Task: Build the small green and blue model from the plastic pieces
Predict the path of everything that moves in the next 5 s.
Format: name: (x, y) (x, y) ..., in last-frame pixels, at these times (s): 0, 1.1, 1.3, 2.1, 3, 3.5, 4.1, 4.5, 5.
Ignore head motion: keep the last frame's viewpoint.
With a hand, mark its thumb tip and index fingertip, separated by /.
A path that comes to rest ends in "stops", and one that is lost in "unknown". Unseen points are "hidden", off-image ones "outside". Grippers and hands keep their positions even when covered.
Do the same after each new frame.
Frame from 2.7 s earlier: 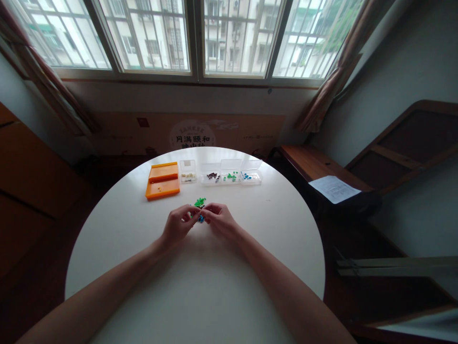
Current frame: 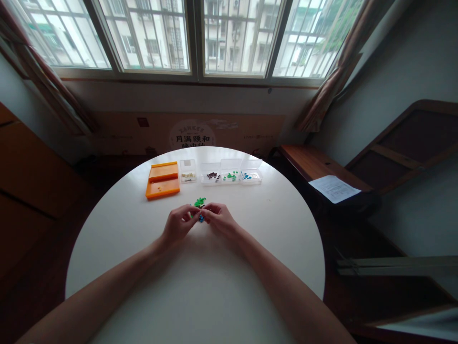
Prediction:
tiny tan plastic piece: (200, 210) (201, 210) (201, 210) (201, 210) (201, 210) (201, 210) (203, 206) (196, 185) (198, 182)
left hand: (201, 214)/(200, 214) (200, 214)/(201, 214) (200, 214)/(201, 214) (201, 214)/(201, 214) (200, 214)/(200, 215) (200, 214)/(201, 213) (196, 210)/(198, 208) (189, 203)/(190, 200) (192, 204)/(194, 203)
right hand: (202, 211)/(201, 213) (202, 211)/(201, 213) (202, 211)/(202, 213) (202, 211)/(202, 213) (202, 210)/(202, 212) (203, 209)/(201, 212) (203, 205)/(204, 206) (195, 183)/(196, 184) (198, 181)/(197, 179)

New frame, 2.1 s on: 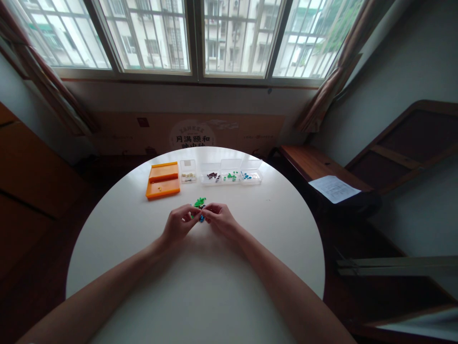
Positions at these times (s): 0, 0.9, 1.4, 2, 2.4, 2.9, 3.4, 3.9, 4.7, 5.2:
tiny tan plastic piece: (201, 210) (201, 210) (202, 210) (203, 207) (197, 185) (198, 182) hidden hidden hidden hidden
left hand: (201, 214)/(201, 214) (201, 214)/(200, 215) (200, 214)/(201, 214) (196, 210)/(198, 208) (189, 203)/(190, 200) (192, 205)/(194, 203) stops
right hand: (202, 211)/(202, 213) (203, 211)/(202, 212) (203, 209)/(202, 212) (204, 205)/(204, 206) (196, 183)/(196, 184) (199, 181)/(197, 179) (210, 203)/(205, 202) (203, 209)/(198, 198) (207, 207)/(202, 202) (210, 206)/(207, 205)

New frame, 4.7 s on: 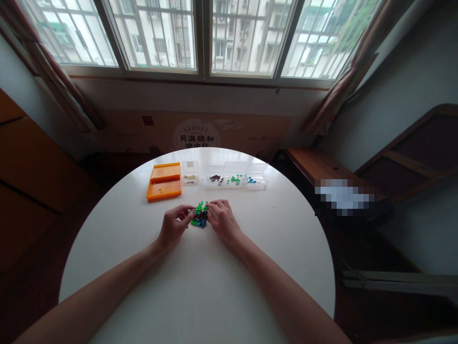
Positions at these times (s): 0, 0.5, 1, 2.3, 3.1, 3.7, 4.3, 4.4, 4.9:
small green plastic brick piece: hidden (211, 210) (209, 211) (202, 215) stops
left hand: (195, 212)/(196, 210) (195, 211)/(196, 210) (198, 214)/(200, 208) (201, 219)/(202, 217) stops
right hand: (210, 211)/(204, 205) (212, 210)/(209, 209) (209, 211)/(207, 210) (204, 215)/(203, 212) (203, 215)/(203, 214) (204, 214)/(204, 214) (204, 215)/(204, 213) (204, 215)/(204, 213) (203, 218)/(205, 215)

